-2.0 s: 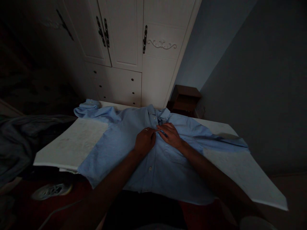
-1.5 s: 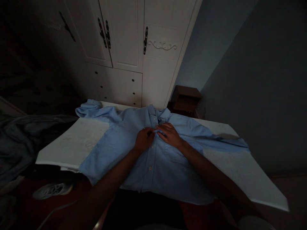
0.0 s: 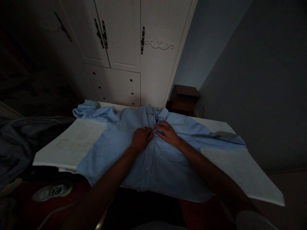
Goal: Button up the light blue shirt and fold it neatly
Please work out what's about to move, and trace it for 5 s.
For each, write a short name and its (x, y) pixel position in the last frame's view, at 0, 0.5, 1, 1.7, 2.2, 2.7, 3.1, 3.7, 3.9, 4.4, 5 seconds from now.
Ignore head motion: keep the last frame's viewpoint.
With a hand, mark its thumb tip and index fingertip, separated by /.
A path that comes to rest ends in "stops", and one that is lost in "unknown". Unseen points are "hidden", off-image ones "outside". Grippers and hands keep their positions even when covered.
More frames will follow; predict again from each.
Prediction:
left hand: (153, 133)/(154, 133) (153, 134)/(155, 133) (152, 130)/(152, 131) (152, 128)/(152, 131) (151, 127)/(152, 131) (150, 130)/(151, 127) (148, 134)/(140, 124) (145, 135)/(137, 125) (143, 134)/(137, 126) (142, 135)/(136, 126) (142, 139)/(137, 128)
right hand: (155, 132)/(151, 126) (157, 131)/(153, 129) (155, 131)/(154, 133) (153, 132)/(153, 133) (153, 132)/(153, 133) (154, 131)/(155, 124) (166, 135)/(170, 125) (169, 136)/(171, 126) (169, 135)/(172, 126) (169, 135)/(172, 127) (170, 132)/(170, 125)

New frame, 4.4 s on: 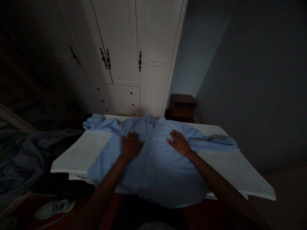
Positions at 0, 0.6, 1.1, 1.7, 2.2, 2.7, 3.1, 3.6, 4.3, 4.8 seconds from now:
left hand: (143, 141)/(138, 134) (143, 145)/(138, 136) (143, 150)/(136, 139) (142, 139)/(136, 140) (146, 127)/(153, 126) (150, 121)/(151, 121) (150, 128)/(153, 129) (151, 134)/(154, 136) (152, 133)/(154, 133) (153, 134)/(156, 131)
right hand: (167, 140)/(170, 133) (167, 137)/(168, 132) (163, 130)/(161, 125) (163, 136)/(161, 127) (161, 128)/(157, 128) (161, 125)/(156, 122) (157, 134)/(151, 135) (157, 134)/(157, 135) (155, 134)/(154, 134) (156, 134)/(153, 133)

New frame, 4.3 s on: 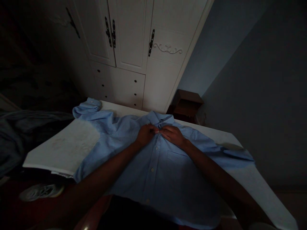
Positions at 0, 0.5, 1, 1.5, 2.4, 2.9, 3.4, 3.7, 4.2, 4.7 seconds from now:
left hand: (157, 131)/(159, 132) (159, 133)/(162, 131) (157, 134)/(159, 128) (158, 134)/(161, 130) (157, 130)/(156, 126) (156, 130)/(157, 128) (152, 127)/(156, 123) (149, 126)/(148, 122) (151, 116)/(150, 115) (157, 124)/(158, 122)
right hand: (161, 133)/(159, 133) (161, 133)/(158, 132) (161, 132)/(157, 133) (163, 131)/(159, 134) (159, 133)/(159, 133) (160, 133)/(159, 133) (165, 127)/(164, 124) (173, 124)/(174, 120) (173, 121)/(167, 115) (164, 127)/(160, 123)

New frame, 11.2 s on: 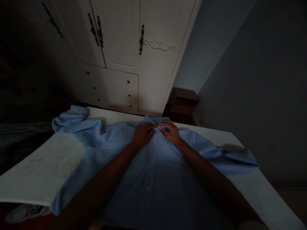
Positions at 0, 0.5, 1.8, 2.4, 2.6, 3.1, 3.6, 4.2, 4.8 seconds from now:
left hand: (155, 130)/(158, 129) (154, 128)/(155, 128) (154, 129)/(153, 130) (153, 130)/(154, 131) (154, 130)/(155, 129) (153, 128)/(151, 124) (152, 128)/(149, 125) (154, 129)/(150, 126) (153, 130)/(156, 127)

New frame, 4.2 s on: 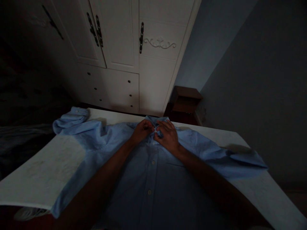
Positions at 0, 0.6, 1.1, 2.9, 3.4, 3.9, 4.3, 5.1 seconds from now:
light blue button-up shirt: (152, 175) (151, 175) (151, 175) (151, 170) (149, 169) (150, 167) stops
left hand: (155, 130)/(151, 127) (154, 131)/(157, 127) (152, 130)/(158, 125) (138, 117)/(138, 118) (131, 121)/(131, 124) (130, 115)/(127, 119) (135, 119)/(134, 119) unknown
right hand: (156, 132)/(155, 132) (156, 133)/(155, 132) (157, 129)/(158, 127) (168, 119)/(167, 116) (180, 129)/(181, 127) unknown

